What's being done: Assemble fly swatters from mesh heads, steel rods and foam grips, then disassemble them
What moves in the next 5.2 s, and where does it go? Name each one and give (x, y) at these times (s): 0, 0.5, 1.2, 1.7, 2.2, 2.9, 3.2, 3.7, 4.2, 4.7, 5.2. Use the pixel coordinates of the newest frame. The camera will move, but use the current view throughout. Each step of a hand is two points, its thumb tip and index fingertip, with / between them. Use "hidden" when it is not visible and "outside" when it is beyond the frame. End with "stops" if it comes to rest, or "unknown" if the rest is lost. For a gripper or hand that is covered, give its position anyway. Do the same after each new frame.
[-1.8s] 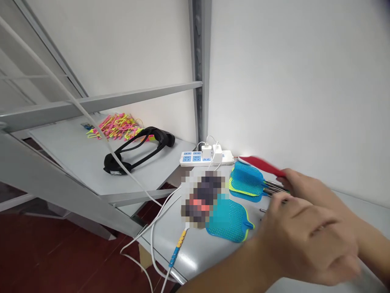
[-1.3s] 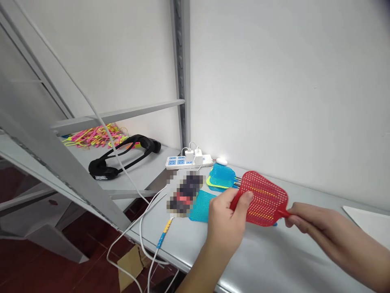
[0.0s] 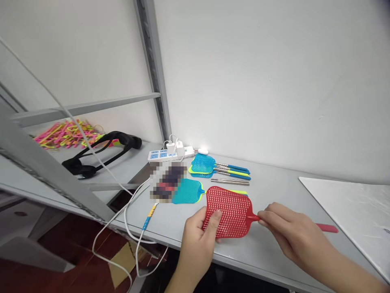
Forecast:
red mesh swatter head: (229, 212) (216, 204) (216, 181) (207, 185) (194, 193) (193, 190) (190, 187) stops
red foam grip: (326, 228) (313, 173) (253, 165) (245, 168) (238, 181) (242, 189) (243, 189) (257, 184) (273, 178) (268, 194) (258, 190)
steel rod: (274, 220) (267, 184) (239, 189) (225, 188) (211, 200) (210, 192) (208, 191) (234, 189) (258, 170) (256, 174) (254, 178)
left hand: (221, 210)/(225, 218) (208, 201)/(204, 219) (188, 185)/(196, 194) (208, 207)/(210, 190) (182, 203)/(187, 197) (197, 206)/(200, 197) (195, 202)/(198, 194) (225, 185)/(224, 193) (250, 171)/(247, 172) (259, 192)/(258, 194) (252, 186)/(251, 188)
right hand: (269, 222)/(258, 225) (276, 189)/(262, 188) (243, 189)/(225, 181) (230, 186)/(213, 181) (218, 196)/(203, 192) (208, 194)/(210, 194) (210, 192)/(210, 191) (242, 192)/(243, 195) (269, 178)/(266, 189) (267, 192)/(272, 206) (259, 192)/(266, 203)

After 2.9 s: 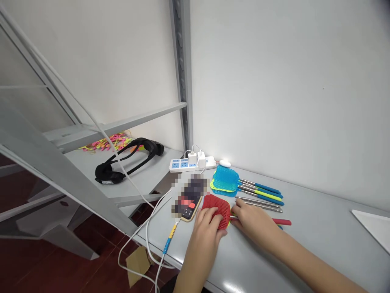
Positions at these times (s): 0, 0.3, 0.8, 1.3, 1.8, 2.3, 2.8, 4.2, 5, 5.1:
red foam grip: (282, 221) (280, 220) (295, 217) (312, 212) (311, 236) (296, 226) (297, 214) (256, 233) (264, 226) (266, 228)
steel rod: (239, 218) (237, 218) (288, 237) (324, 211) (317, 215) (310, 218) (303, 221) (285, 204) (289, 204) (289, 204)
left hand: (221, 230)/(226, 220) (220, 226)/(224, 217) (262, 218)/(260, 227) (295, 202)/(288, 201) (306, 230)/(303, 231) (295, 219)/(292, 222) (296, 215)/(287, 212) (261, 199)/(254, 203) (274, 206)/(272, 201) (279, 211)/(275, 202)
right hand: (235, 217)/(236, 217) (236, 215)/(237, 214) (283, 228)/(284, 233) (324, 217)/(316, 228) (319, 233)/(325, 254) (306, 230)/(314, 246) (307, 223)/(321, 234) (282, 240)/(269, 228) (268, 231)/(269, 214) (271, 229)/(274, 214)

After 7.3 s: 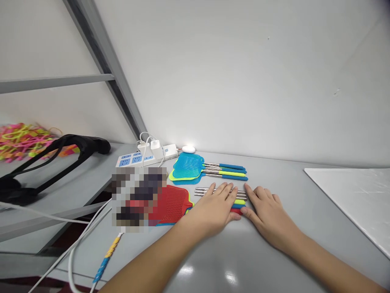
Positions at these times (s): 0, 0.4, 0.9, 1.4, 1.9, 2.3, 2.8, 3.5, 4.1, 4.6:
blue mesh swatter head: (188, 165) (188, 165) (188, 165) (201, 138) (238, 199) (237, 175) (228, 171) (234, 178) (198, 224) (163, 210)
blue foam grip: hidden hidden hidden (234, 166) (283, 176) (359, 190) hidden hidden hidden (224, 185)
steel rod: hidden hidden (206, 167) (223, 171) (246, 175) (274, 180) (267, 182) (274, 196) (239, 231) (194, 215)
left hand: (244, 217)/(239, 190) (242, 222)/(236, 188) (231, 197)/(222, 190) (219, 180)/(222, 167) (217, 183)/(217, 186) (224, 172)/(224, 195) (220, 170)/(216, 189) (226, 174)/(223, 196) (185, 226)/(186, 233) (165, 259)/(171, 234)
right hand: (243, 206)/(244, 186) (248, 201)/(243, 185) (213, 169)/(212, 171) (221, 157)/(220, 156) (265, 205)/(265, 212) (281, 185)/(276, 181) (270, 186)/(262, 184) (261, 194)/(255, 184) (225, 231)/(224, 232) (202, 203)/(183, 201)

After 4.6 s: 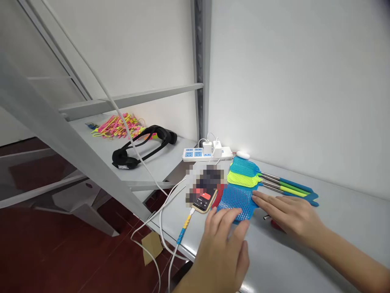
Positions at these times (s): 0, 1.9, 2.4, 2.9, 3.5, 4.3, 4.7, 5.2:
blue foam grip: (310, 198) (325, 198) (312, 195) hidden hidden (386, 289) (386, 269) (344, 212)
steel rod: (269, 216) (355, 201) (342, 205) (344, 214) (346, 225) outside outside (370, 221)
left hand: (238, 245)/(249, 225) (347, 211)/(324, 209) (315, 195)/(303, 195) (347, 219)/(335, 216) (349, 217)/(313, 215) outside outside/(376, 275) (348, 215)/(332, 215)
right hand: (272, 208)/(253, 200) (389, 208)/(367, 201) (358, 214)/(348, 212) (347, 222)/(358, 246) (346, 234)/(350, 247) outside (389, 251)/outside (375, 219)/(365, 227)

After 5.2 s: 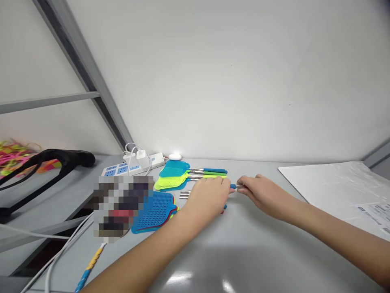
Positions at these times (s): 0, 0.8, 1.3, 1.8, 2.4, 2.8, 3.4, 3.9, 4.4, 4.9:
blue foam grip: (232, 186) (178, 199) (209, 226) (212, 216) (210, 216) (210, 216) (210, 216) (223, 225) (224, 221) (225, 220)
steel rod: (240, 187) (274, 168) (243, 184) (230, 176) (215, 182) (211, 184) (210, 187) (201, 191) stops
left hand: (230, 188)/(226, 192) (178, 184)/(187, 195) (201, 231)/(202, 230) (199, 217)/(200, 217) (213, 181)/(212, 178) (206, 182)/(204, 185) (205, 186)/(204, 189) (235, 216)/(222, 187) (231, 208)/(220, 188) (231, 204)/(220, 189)
right hand: (243, 185)/(243, 192) (278, 171)/(276, 170) (233, 176)/(233, 176) (248, 168)/(244, 174) (228, 179)/(228, 184) (224, 185)/(224, 185) (223, 191)/(220, 191) (230, 181)/(227, 177) (234, 182)/(228, 178) (236, 181)/(227, 177)

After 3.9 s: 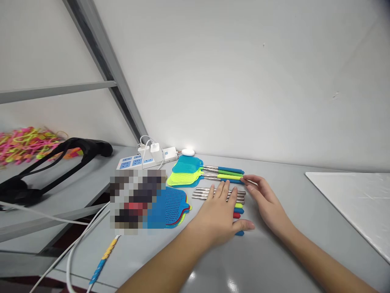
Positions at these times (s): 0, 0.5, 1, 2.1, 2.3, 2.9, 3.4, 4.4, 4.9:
blue foam grip: (239, 233) (240, 227) (242, 227) (222, 228) stops
blue mesh swatter head: (187, 164) (187, 164) (187, 164) (187, 164) (193, 152) (232, 181) (210, 162) (161, 212) (166, 212)
steel rod with blue grip: (223, 168) (223, 168) (223, 168) (207, 168) (219, 166) (262, 196) (357, 190) (211, 190) (221, 184)
left hand: (255, 226)/(239, 189) (250, 215)/(236, 190) (249, 210)/(236, 191) (228, 190)/(214, 182) (211, 172)/(207, 161) (230, 182)/(214, 184) (203, 154)/(206, 170) (162, 263)/(166, 244) (173, 245)/(173, 222)
right hand: (250, 185)/(246, 179) (255, 187)/(247, 180) (258, 186)/(245, 179) (207, 170)/(207, 171) (212, 163)/(212, 166) (256, 194)/(258, 206) (285, 175)/(292, 186) (186, 209)/(171, 208) (204, 205)/(176, 207)

